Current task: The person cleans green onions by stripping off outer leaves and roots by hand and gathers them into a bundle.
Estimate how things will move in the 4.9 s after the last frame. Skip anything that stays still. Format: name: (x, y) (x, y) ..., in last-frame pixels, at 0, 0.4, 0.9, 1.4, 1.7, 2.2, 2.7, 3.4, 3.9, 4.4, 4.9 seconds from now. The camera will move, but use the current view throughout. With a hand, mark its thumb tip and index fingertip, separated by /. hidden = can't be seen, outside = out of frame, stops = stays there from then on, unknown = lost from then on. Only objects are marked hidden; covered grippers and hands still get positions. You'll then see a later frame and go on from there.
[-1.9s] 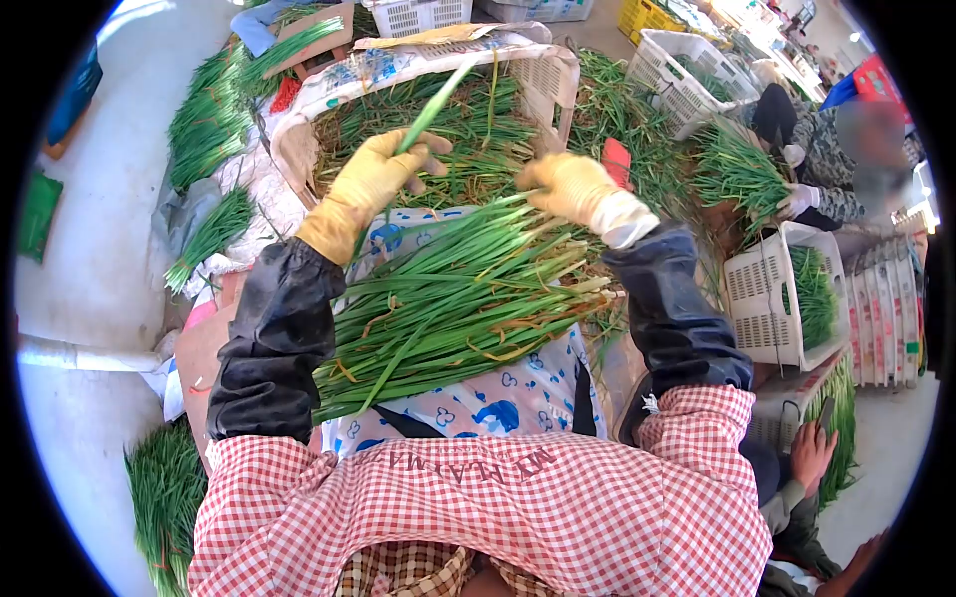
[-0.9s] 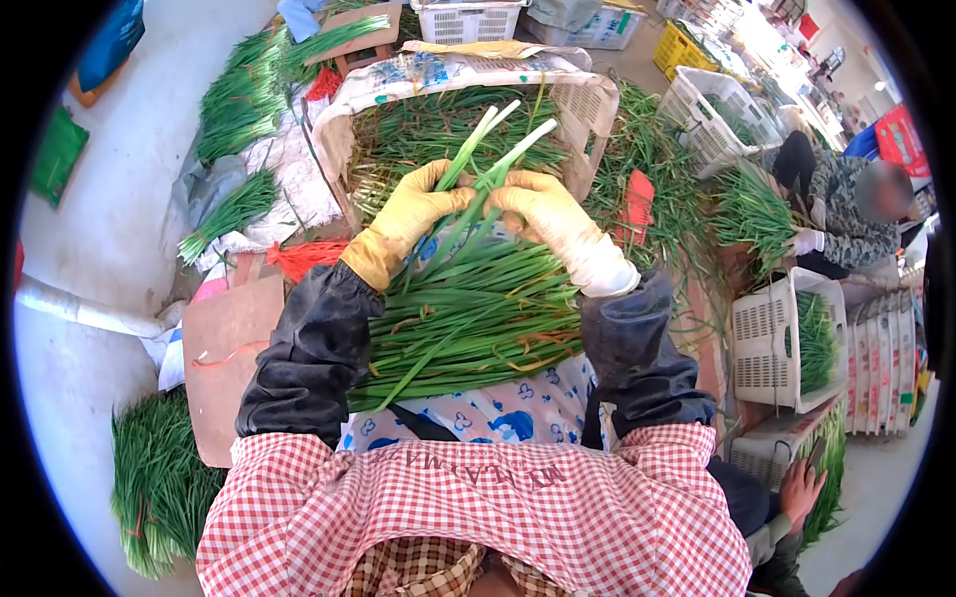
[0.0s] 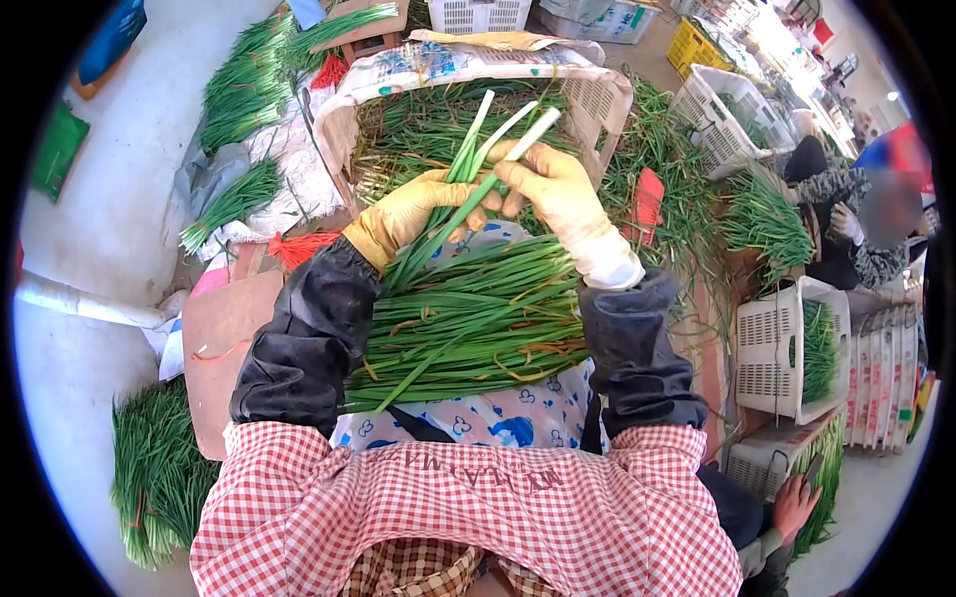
bunch of cleaned green onions: (456, 194) (454, 197) (324, 188) (416, 154) (423, 148) (427, 145) (450, 167) (360, 101) (440, 178) (454, 188) (404, 183)
left hand: (480, 180)/(491, 202) (485, 215)/(484, 220) (351, 177)/(365, 188) (457, 146)/(473, 147) (463, 151)/(459, 152) (465, 92)/(495, 127) (473, 186)/(480, 171) (398, 97)/(390, 97) (498, 174)/(506, 172) (492, 200)/(498, 191) (432, 175)/(440, 171)
right hand: (506, 164)/(498, 153) (500, 193)/(500, 202) (661, 159)/(666, 141) (586, 184)/(580, 181) (646, 142)/(620, 145) (595, 88)/(578, 97) (678, 71)/(656, 66) (578, 200)/(568, 170) (583, 180)/(585, 176) (518, 186)/(510, 186) (739, 153)/(728, 146)

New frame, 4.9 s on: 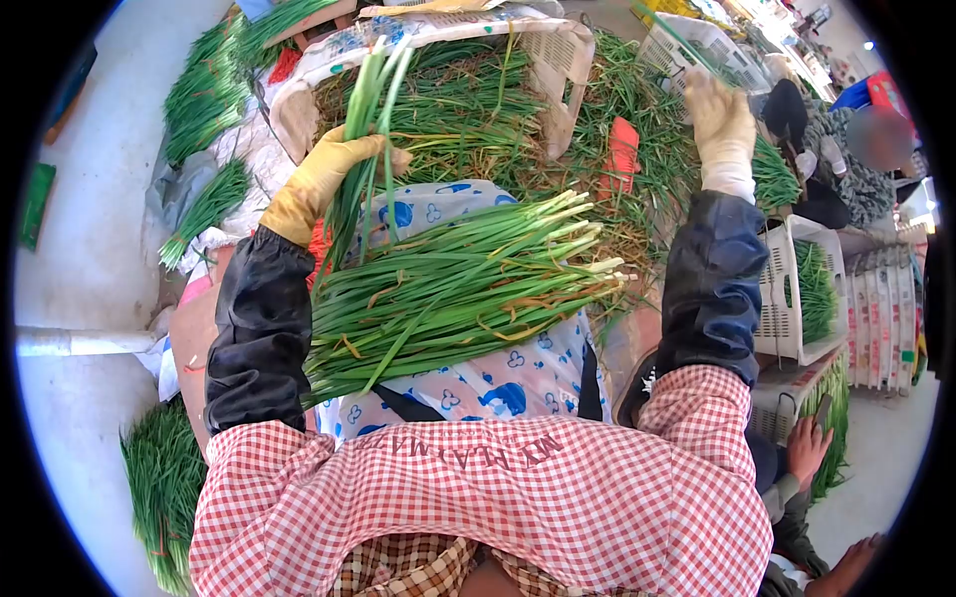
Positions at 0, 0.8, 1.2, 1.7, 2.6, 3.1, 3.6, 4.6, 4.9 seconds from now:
bunch of cleaned green onions: (358, 152) (469, 188) (345, 127) (440, 164) (424, 164) (326, 156) (373, 155) (399, 158) (399, 158)
left hand: (386, 140)/(395, 135) (505, 210)/(498, 195) (386, 124)/(380, 117) (476, 186)/(472, 176) (448, 191)/(450, 177) (361, 141)/(360, 137) (412, 149)/(405, 144) (437, 155)/(446, 148) (445, 162)/(455, 144)
right hand: (711, 85)/(699, 79) (560, 119)/(547, 126) (585, 186)/(586, 172) (530, 161)/(532, 156) (502, 173)/(500, 161) (523, 133)/(549, 127) (435, 151)/(446, 174) (532, 80)/(529, 92) (532, 73)/(496, 102)

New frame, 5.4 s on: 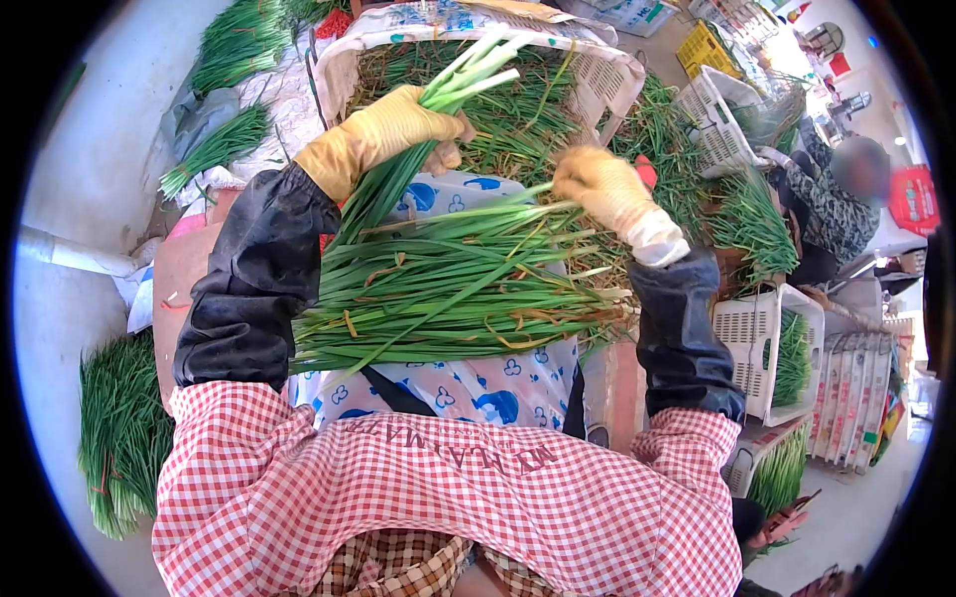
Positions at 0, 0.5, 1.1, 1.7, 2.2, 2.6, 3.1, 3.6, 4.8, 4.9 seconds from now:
bunch of cleaned green onions: (418, 127) (426, 119) (472, 155) (493, 193) (362, 109) (418, 129) (365, 114) (294, 53) (506, 153) (504, 159)
left hand: (466, 135)/(470, 134) (486, 125)/(488, 122) (504, 195)/(505, 188) (510, 224)/(518, 206) (411, 124)/(419, 110) (464, 142)/(465, 139) (405, 112)/(413, 107) (345, 12)/(361, 14) (534, 187)/(536, 151) (535, 189)/(537, 152)
right hand: (564, 184)/(564, 178) (544, 170)/(550, 138) (541, 161)/(533, 167) (548, 159)/(536, 163) (605, 148)/(614, 156) (495, 132)/(488, 137) (649, 128)/(655, 132) (448, 259)/(443, 246) (592, 153)/(607, 138) (584, 165)/(597, 149)

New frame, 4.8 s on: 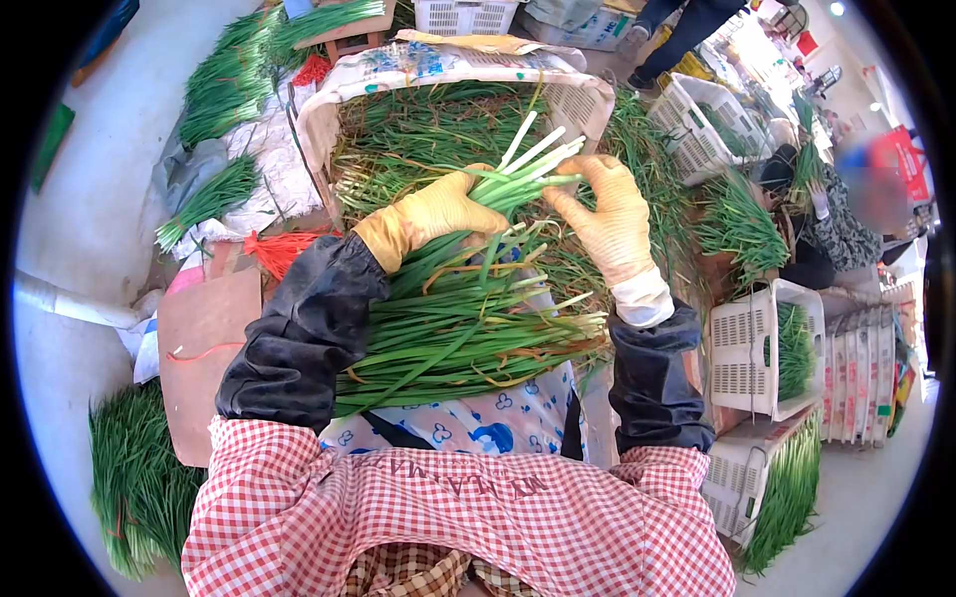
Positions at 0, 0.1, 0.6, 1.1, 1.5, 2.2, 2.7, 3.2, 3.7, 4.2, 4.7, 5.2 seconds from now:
bunch of cleaned green onions: (478, 200) (477, 205) (490, 211) (461, 188) (519, 220) outside (439, 85) (435, 97) (463, 136) (497, 160) (493, 142) (565, 187)
left hand: (507, 229)/(507, 192) (508, 231)/(509, 193) (517, 240)/(524, 206) (496, 211)/(497, 194) (509, 232)/(514, 179) (435, 301)/(450, 266) (388, 135)/(413, 157) (436, 141)/(450, 153) (413, 204)/(418, 175) (442, 123)/(494, 91) (407, 93)/(463, 65) (428, 79)/(454, 18)
right hand: (558, 190)/(571, 174) (552, 202)/(564, 184) (567, 190)/(558, 189) (649, 207)/(656, 196) (615, 144)/(589, 141) outside (426, 143)/(412, 124) (454, 133)/(451, 105) (594, 128)/(597, 130) (553, 176)/(560, 143) (696, 149)/(709, 131) (557, 193)/(528, 199)

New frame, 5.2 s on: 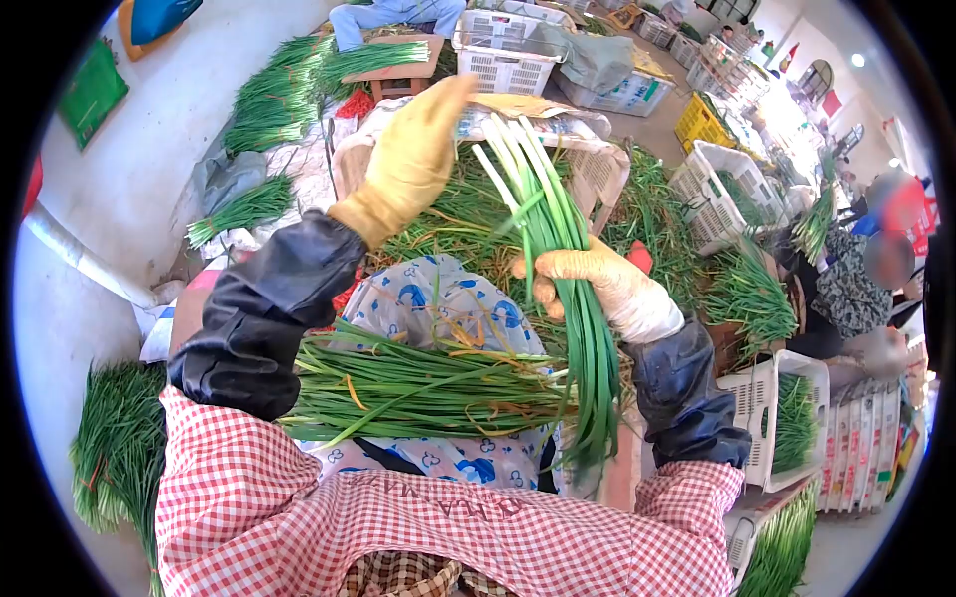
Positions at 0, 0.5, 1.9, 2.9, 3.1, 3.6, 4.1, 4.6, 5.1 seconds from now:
bunch of cleaned green onions: (560, 254) (473, 182) (201, 374) (218, 364) stops
handful of untrimmed green onions: hidden hidden hidden (447, 363) (470, 324) (474, 347) stops
small bunch of green onions: hidden hidden hidden hidden hidden hidden (509, 326) (523, 288) (505, 279)
left hand: (451, 143)/(476, 90) (445, 110)/(468, 110) (200, 366)/(219, 346) (419, 382)/(426, 337) (449, 352)/(445, 326) (454, 370)/(451, 338) (454, 350)/(453, 327) (514, 306)/(509, 286) (490, 296)/(491, 298)
right hand: (545, 260)/(524, 263) (484, 202)/(503, 171) (421, 193)/(416, 194) (549, 332)/(553, 327) (577, 336)/(577, 336) (614, 324)/(607, 326) (559, 314)/(555, 302) (589, 253)/(576, 252) (551, 263)/(544, 272)

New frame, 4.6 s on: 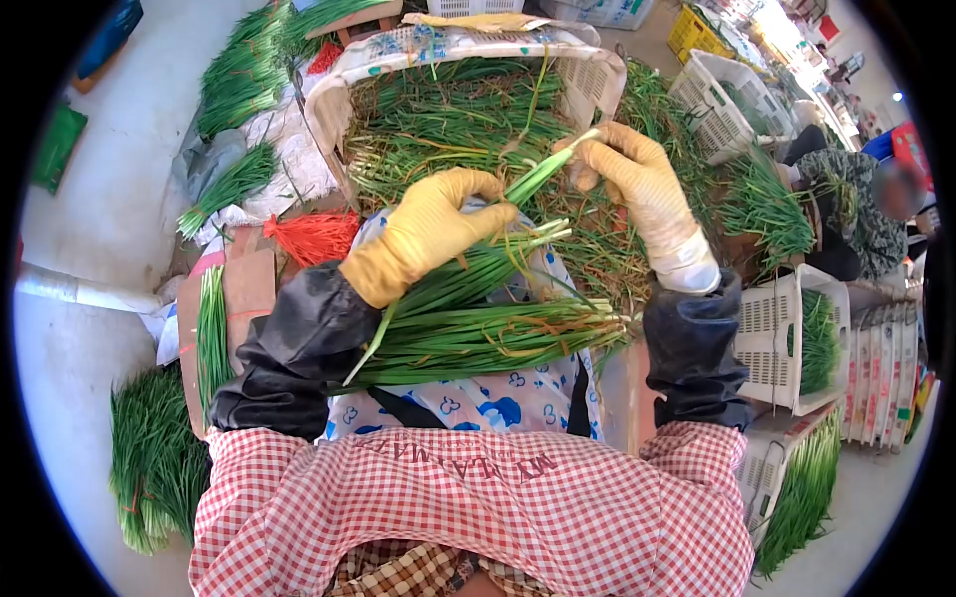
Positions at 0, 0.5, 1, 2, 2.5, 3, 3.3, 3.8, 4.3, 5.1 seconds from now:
small bunch of green onions: (515, 194) (496, 189) (512, 183) (458, 194) (461, 200) (447, 194) (452, 197) (439, 197) (436, 202) (447, 203)
left hand: (508, 216)/(501, 196) (482, 211)/(485, 213) (486, 174)/(495, 145) (483, 217)/(482, 207) (476, 213)/(473, 201) (455, 198)/(461, 191) (470, 215)/(454, 187) (442, 204)/(435, 197) (442, 208)/(444, 206) (467, 217)/(470, 212)
right hand: (584, 145)/(570, 148) (543, 163)/(537, 176) (568, 146)/(556, 167) (584, 177)/(579, 153) (511, 200)/(510, 208) (713, 173)/(699, 174) (570, 225)/(573, 199) (576, 192)/(567, 200) (608, 204)/(608, 196) (532, 226)/(535, 206)

